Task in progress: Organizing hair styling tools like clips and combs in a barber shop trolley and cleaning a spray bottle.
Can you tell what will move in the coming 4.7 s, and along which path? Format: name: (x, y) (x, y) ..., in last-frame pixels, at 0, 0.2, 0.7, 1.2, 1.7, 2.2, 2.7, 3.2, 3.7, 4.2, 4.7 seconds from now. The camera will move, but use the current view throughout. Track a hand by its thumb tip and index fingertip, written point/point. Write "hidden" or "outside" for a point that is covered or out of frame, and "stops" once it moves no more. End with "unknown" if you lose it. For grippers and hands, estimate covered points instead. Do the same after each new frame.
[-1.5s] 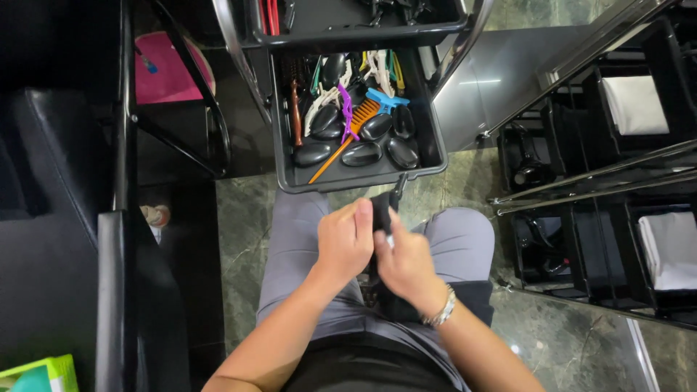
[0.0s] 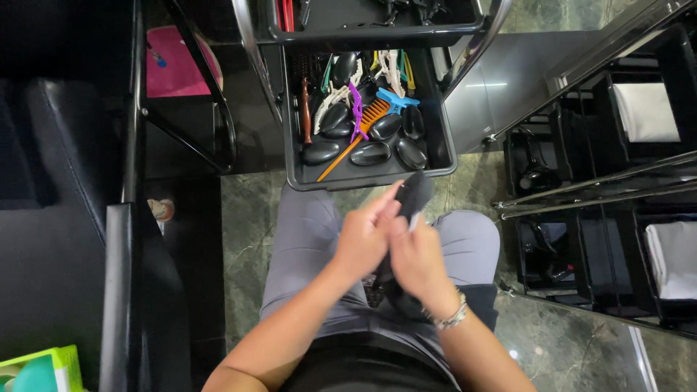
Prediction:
black cleaning cloth with white tag: (411, 207) (411, 210) (417, 242) (401, 257) (390, 234) (402, 244) (405, 213) (384, 184) (383, 187) (396, 202) (419, 205)
black hair clip: hidden hidden (384, 196) (396, 194) (394, 183) (403, 192) (390, 172) (375, 149) stops
black hair clip: hidden hidden hidden hidden hidden hidden outside outside outside outside (393, 169)
left hand: (390, 207)/(397, 183) (392, 206)/(402, 177) (386, 202)/(410, 198) (408, 211)/(406, 203) (372, 191)/(378, 218) (382, 203)/(394, 218) (369, 156)/(368, 171) (345, 23)/(343, 35) (309, 1)/outside outside (401, 146)/(411, 132)
right hand: (395, 225)/(391, 228) (400, 231)/(393, 236) (422, 224)/(411, 220) (406, 221)/(401, 226) (380, 243)/(387, 245) (386, 249)/(403, 252) (403, 205)/(406, 219) (374, 192)/(380, 175) (376, 197)/(377, 180) (393, 207)/(383, 187) (420, 220)/(426, 194)

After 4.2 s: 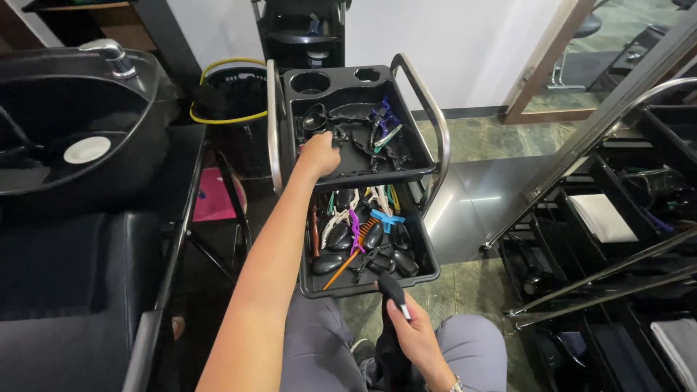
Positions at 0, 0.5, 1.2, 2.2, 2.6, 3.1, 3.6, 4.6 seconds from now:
black cleaning cloth with white tag: (392, 296) (410, 297) (394, 303) (388, 316) (396, 305) (382, 314) (374, 316) (390, 305)
black hair clip: (337, 136) (381, 263) (382, 272) (377, 272) (386, 266) (379, 265) (365, 266) (373, 272)
left hand: (332, 150)/(333, 146) (386, 247)/(394, 237) (374, 267)/(389, 251) (373, 268)/(393, 257) (376, 271)/(399, 258) (368, 261)/(387, 251) (373, 265)/(375, 257) (368, 272)/(395, 256)
right hand: (390, 301)/(380, 284) (412, 310)/(415, 287) (387, 318)/(387, 329) (377, 332)/(377, 344) (381, 325)/(379, 326) (364, 342)/(378, 342) (358, 338)/(372, 338) (383, 320)/(382, 323)

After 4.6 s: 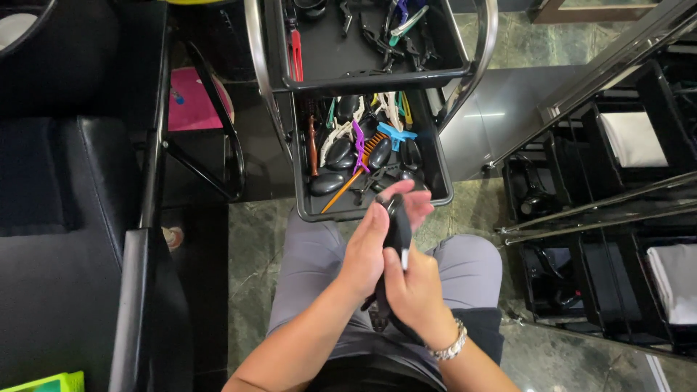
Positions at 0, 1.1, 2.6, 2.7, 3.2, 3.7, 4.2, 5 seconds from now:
black cleaning cloth with white tag: (397, 237) (409, 273) (409, 285) (410, 287) (405, 295) (403, 297) (405, 295) (399, 257)
black hair clip: (388, 209) (400, 231) (395, 251) (394, 253) (396, 256) (385, 257) (393, 263) (377, 258)
left hand: (380, 207)/(412, 187) (394, 244)/(401, 225) (393, 260)/(398, 261) (389, 259)/(389, 272) (392, 256)/(384, 272) (385, 263)/(381, 263) (391, 261)/(384, 276) (386, 219)/(398, 226)
right hand: (390, 254)/(387, 255) (403, 243)/(412, 250) (405, 257)/(416, 254) (402, 268)/(411, 260) (403, 264)/(412, 271) (391, 271)/(394, 279) (398, 261)/(403, 281) (388, 263)/(395, 267)

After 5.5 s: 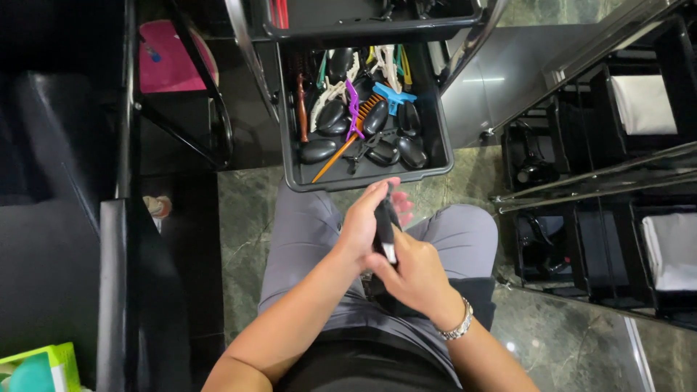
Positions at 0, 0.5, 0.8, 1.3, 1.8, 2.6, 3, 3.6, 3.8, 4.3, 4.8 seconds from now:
black cleaning cloth with white tag: (386, 231) (418, 263) (424, 262) (410, 252) (405, 249) (417, 258) (402, 235) (425, 255) (370, 239) (403, 241) (413, 272)
black hair clip: (387, 199) (424, 230) (430, 224) (401, 206) (402, 217) (401, 214) (384, 213) (370, 219) (380, 235) stops
left hand: (387, 186)/(398, 181) (399, 201)/(413, 204) (400, 203)/(395, 233) (367, 185)/(378, 228) (362, 187)/(367, 223) (359, 183)/(375, 218) (345, 178)/(383, 202) (313, 174)/(357, 205) (330, 179)/(367, 214) (339, 182)/(375, 217) (347, 180)/(372, 213)
right hand: (372, 256)/(382, 240) (447, 224)/(418, 246) (450, 214)/(427, 239) (410, 227)/(414, 227) (415, 222)/(416, 218) (433, 242)/(435, 255) (396, 233)/(393, 238) (395, 263)/(401, 276) (367, 255)/(372, 274) (383, 252)/(385, 238) (414, 285)/(411, 306)

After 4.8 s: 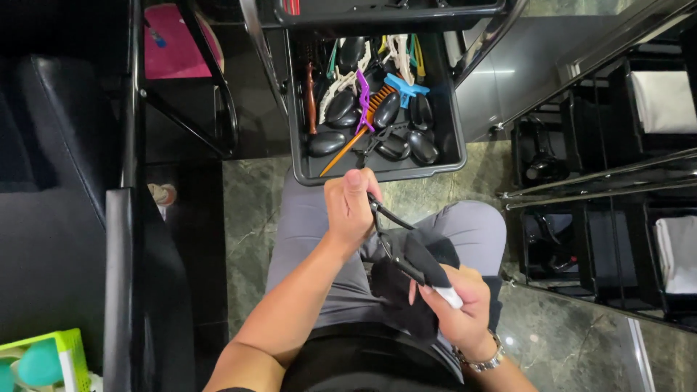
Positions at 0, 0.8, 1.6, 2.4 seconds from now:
black cleaning cloth with white tag: (419, 270) (410, 262) (430, 284) (422, 273)
black hair clip: (390, 234) (374, 229) (416, 255) (385, 222)
left hand: (354, 174)/(378, 208) (350, 166)/(364, 194) (408, 202)/(400, 225) (356, 162)/(373, 192)
right hand: (420, 284)/(416, 304) (405, 300)/(410, 305) (419, 325)/(419, 330) (405, 284)/(399, 236)

